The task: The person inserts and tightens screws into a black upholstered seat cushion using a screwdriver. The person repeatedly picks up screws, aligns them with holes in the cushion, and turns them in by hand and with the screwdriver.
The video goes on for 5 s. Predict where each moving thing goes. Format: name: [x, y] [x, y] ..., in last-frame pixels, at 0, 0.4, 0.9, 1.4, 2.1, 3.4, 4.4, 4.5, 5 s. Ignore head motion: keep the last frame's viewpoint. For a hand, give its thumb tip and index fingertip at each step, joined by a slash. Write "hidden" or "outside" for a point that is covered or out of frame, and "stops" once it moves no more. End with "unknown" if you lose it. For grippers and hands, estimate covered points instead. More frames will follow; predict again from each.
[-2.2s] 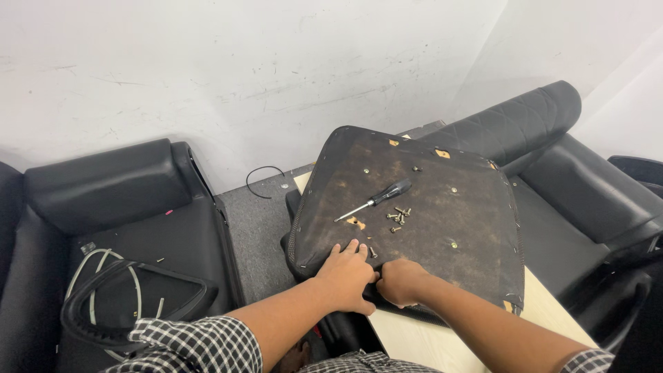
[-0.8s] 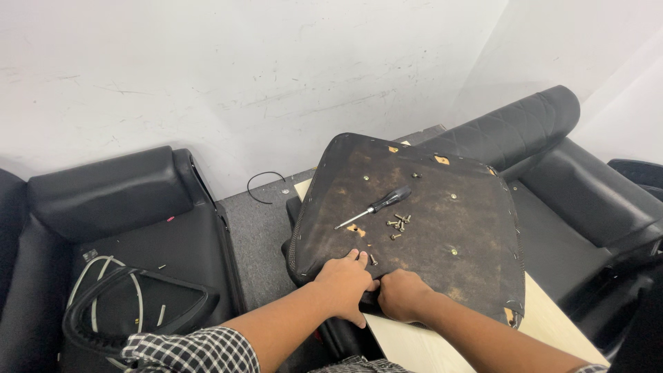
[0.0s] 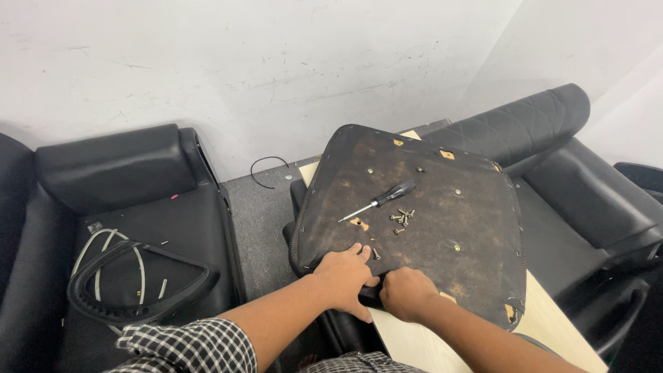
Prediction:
left hand: [365, 322]/[374, 284] [361, 314]/[373, 281] [343, 295]/[378, 284] [341, 284]/[374, 283] [349, 314]/[370, 282] [350, 315]/[368, 283] [357, 310]/[365, 281] [356, 311]/[362, 281] [356, 311]/[360, 278]
right hand: [387, 292]/[399, 301] [387, 295]/[395, 300] [383, 291]/[396, 302] [386, 299]/[397, 306] [382, 290]/[387, 286] [380, 294]/[392, 297] [382, 292]/[375, 285] [381, 297]/[380, 288] [369, 303]/[386, 301]

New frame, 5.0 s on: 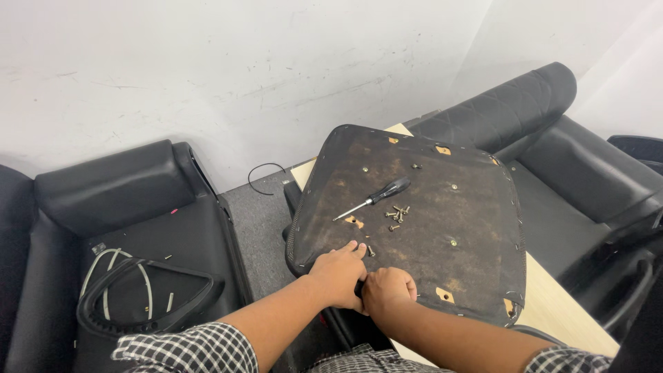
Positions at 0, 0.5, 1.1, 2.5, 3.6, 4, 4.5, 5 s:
left hand: [361, 314]/[363, 281] [357, 308]/[362, 283] [363, 300]/[370, 267] [368, 301]/[375, 268] [380, 310]/[385, 260] [384, 309]/[388, 259] [379, 310]/[383, 265] [391, 298]/[384, 281]
right hand: [374, 305]/[391, 301] [378, 294]/[386, 293] [386, 291]/[396, 294] [387, 288]/[394, 290] [384, 295]/[392, 296] [384, 295]/[395, 296] [383, 291]/[398, 292] [401, 290]/[412, 292]

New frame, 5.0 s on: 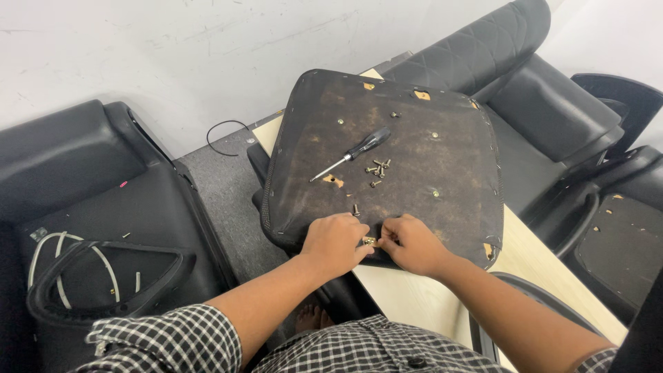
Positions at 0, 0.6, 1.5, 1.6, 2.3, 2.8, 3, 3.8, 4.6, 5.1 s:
left hand: [371, 252]/[364, 237] [359, 250]/[357, 250] [369, 244]/[357, 248] [369, 242]/[357, 247] [369, 246]/[357, 247] [371, 246]/[358, 248] [371, 243]/[358, 249] [369, 245]/[359, 250] [347, 248]/[341, 250] [352, 257]/[347, 254]
right hand: [380, 243]/[391, 245] [386, 238]/[389, 240] [379, 237]/[389, 240] [380, 237]/[389, 241] [381, 237]/[389, 241] [384, 241]/[391, 243] [392, 243]/[391, 242] [385, 254]/[393, 244] [371, 256]/[366, 258] [368, 262]/[371, 259]

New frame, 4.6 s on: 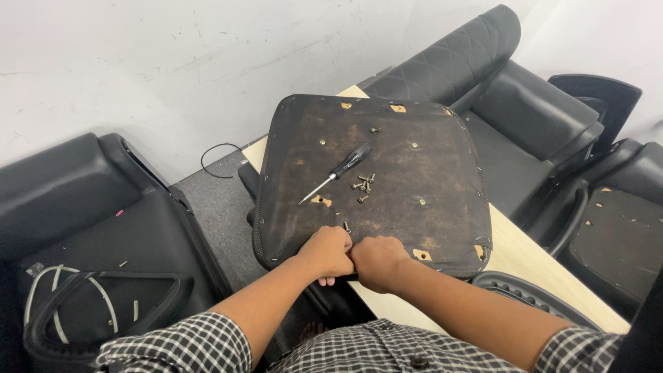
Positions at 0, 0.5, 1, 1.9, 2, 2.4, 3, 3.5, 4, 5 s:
brass-colored screw: [374, 130] [374, 130] [374, 130] [374, 130] [374, 130] [374, 130] [397, 159] [403, 172] stops
left hand: [342, 263]/[337, 265] [348, 271]/[343, 269] [352, 270]/[343, 270] [363, 277]/[335, 265] [367, 257]/[326, 242] [356, 215]/[324, 222] [360, 202]/[334, 216] [353, 206]/[330, 222] [344, 216]/[321, 233] [359, 183]/[360, 186]
right hand: [367, 269]/[363, 271] [365, 275]/[368, 272] [348, 271]/[371, 270] [369, 231]/[378, 227] [386, 199]/[391, 194] [394, 160]/[395, 137] [405, 173]/[398, 171] [407, 159]/[408, 154] [397, 156]/[396, 152] [358, 201]/[364, 199]

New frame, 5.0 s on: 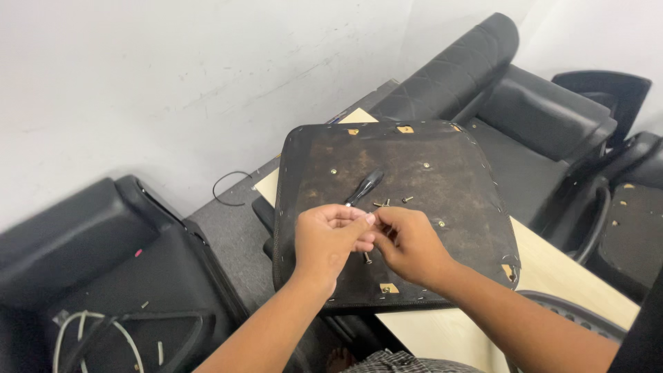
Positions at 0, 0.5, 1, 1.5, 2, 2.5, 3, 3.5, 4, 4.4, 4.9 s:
left hand: [369, 218]/[369, 220] [375, 232]/[374, 225] [371, 241]/[376, 250] [389, 228]/[383, 247] [378, 226]/[378, 224] [382, 227]/[387, 231] [381, 227]/[385, 230] [389, 225]/[391, 227] [396, 222]/[398, 227] [389, 226]/[388, 228] [384, 235]/[388, 238]
right hand: [369, 234]/[374, 232] [374, 232]/[378, 233] [380, 243]/[383, 244] [392, 233]/[388, 237] [384, 228]/[387, 228] [390, 224]/[388, 228] [387, 230]/[381, 223] [398, 225]/[396, 225] [406, 222]/[401, 220] [404, 229]/[398, 222] [395, 234]/[391, 234]

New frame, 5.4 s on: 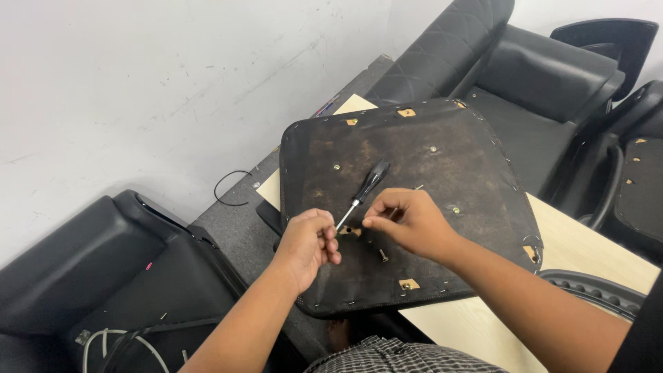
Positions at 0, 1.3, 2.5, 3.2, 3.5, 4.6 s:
brass-colored screw: [418, 188] [413, 199] [451, 241] [438, 246] stops
left hand: [330, 220]/[330, 223] [333, 199]/[332, 203] [408, 285]/[407, 279] [398, 299]/[392, 279] [399, 306]/[391, 284] [403, 306]/[392, 284]
right hand: [369, 224]/[372, 221] [418, 204]/[419, 202] [457, 245]/[451, 239] [407, 294]/[403, 285] [403, 297]/[400, 296] [404, 295]/[392, 287]

